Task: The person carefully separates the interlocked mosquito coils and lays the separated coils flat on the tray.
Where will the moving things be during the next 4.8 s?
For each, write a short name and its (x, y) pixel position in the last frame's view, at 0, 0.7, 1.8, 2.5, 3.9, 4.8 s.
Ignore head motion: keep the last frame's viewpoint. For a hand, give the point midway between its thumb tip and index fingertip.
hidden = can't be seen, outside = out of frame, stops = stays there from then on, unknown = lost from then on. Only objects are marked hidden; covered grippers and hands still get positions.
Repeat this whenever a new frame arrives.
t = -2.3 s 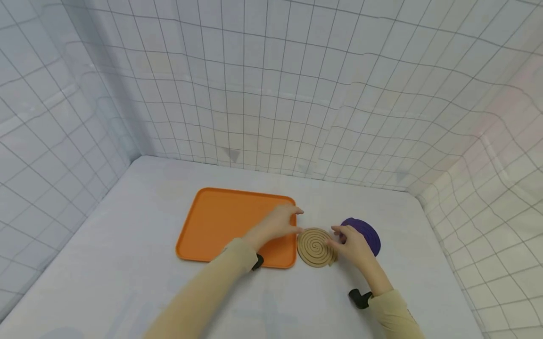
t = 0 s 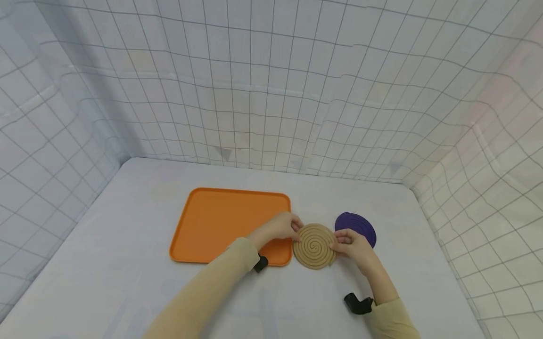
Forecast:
tan spiral mosquito coil: (314, 246) (299, 242) (274, 256) (273, 256) (266, 254) (268, 263)
tan spiral mosquito coil: (315, 246) (300, 242) (275, 256) (274, 256) (267, 254) (269, 263)
left hand: (294, 236) (279, 231) (257, 236) (255, 245) (255, 244) (253, 252)
right hand: (322, 240) (308, 240) (281, 247) (281, 248) (275, 256) (277, 258)

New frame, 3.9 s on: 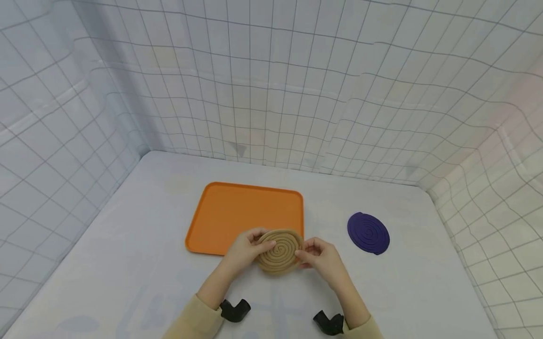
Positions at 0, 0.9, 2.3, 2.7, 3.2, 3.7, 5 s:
tan spiral mosquito coil: (279, 250) (280, 259) (283, 264) stops
tan spiral mosquito coil: (280, 250) (281, 259) (284, 264) stops
left hand: (268, 240) (266, 248) (265, 252) (270, 250) (267, 251) (270, 246) (265, 262)

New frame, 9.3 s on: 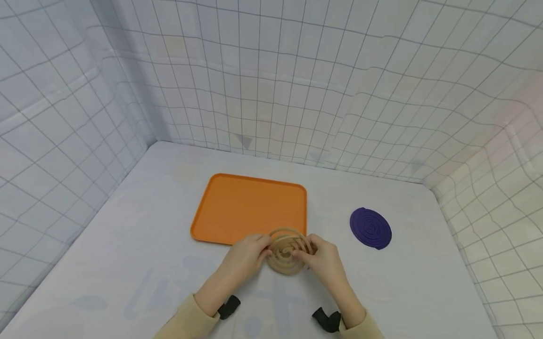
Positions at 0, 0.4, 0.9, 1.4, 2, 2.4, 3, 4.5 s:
tan spiral mosquito coil: (286, 253) (287, 251) (283, 253) (281, 253) (279, 253) (279, 254) (278, 254) (272, 249)
left hand: (263, 251) (262, 248) (266, 243) (265, 243) (266, 239) (269, 237) (272, 235) (261, 246)
right hand: (288, 252) (287, 248) (281, 249) (281, 247) (280, 250) (277, 250) (270, 246) (280, 254)

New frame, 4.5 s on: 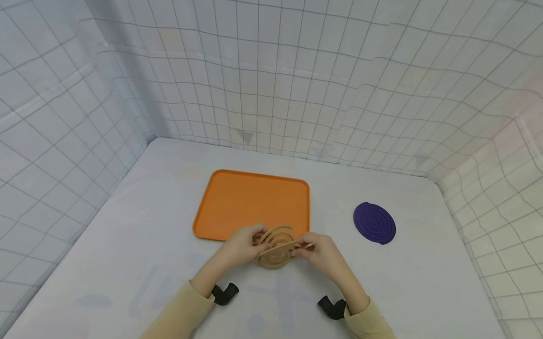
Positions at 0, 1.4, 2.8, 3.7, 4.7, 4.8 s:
tan spiral mosquito coil: (275, 247) (274, 246) (257, 223) (238, 219) (252, 224) (252, 224)
tan spiral mosquito coil: (283, 250) (281, 252) (301, 213) (296, 216) (294, 223) (293, 224)
left hand: (264, 243) (260, 245) (244, 225) (221, 220) (229, 218) (229, 218)
right hand: (283, 252) (283, 252) (298, 228) (293, 224) (294, 227) (295, 228)

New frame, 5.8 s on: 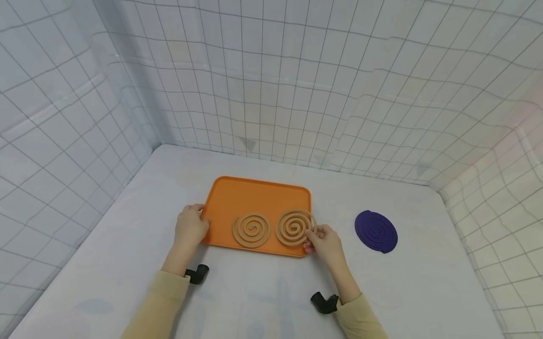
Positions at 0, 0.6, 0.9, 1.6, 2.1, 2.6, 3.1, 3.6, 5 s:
left hand: (198, 214) (191, 217) (192, 217) (192, 217) (192, 217) (191, 217) (192, 218) (200, 205) (347, 225)
right hand: (298, 231) (298, 229) (297, 228) (286, 240) (283, 243) (254, 243) (256, 246) (328, 229) (383, 230)

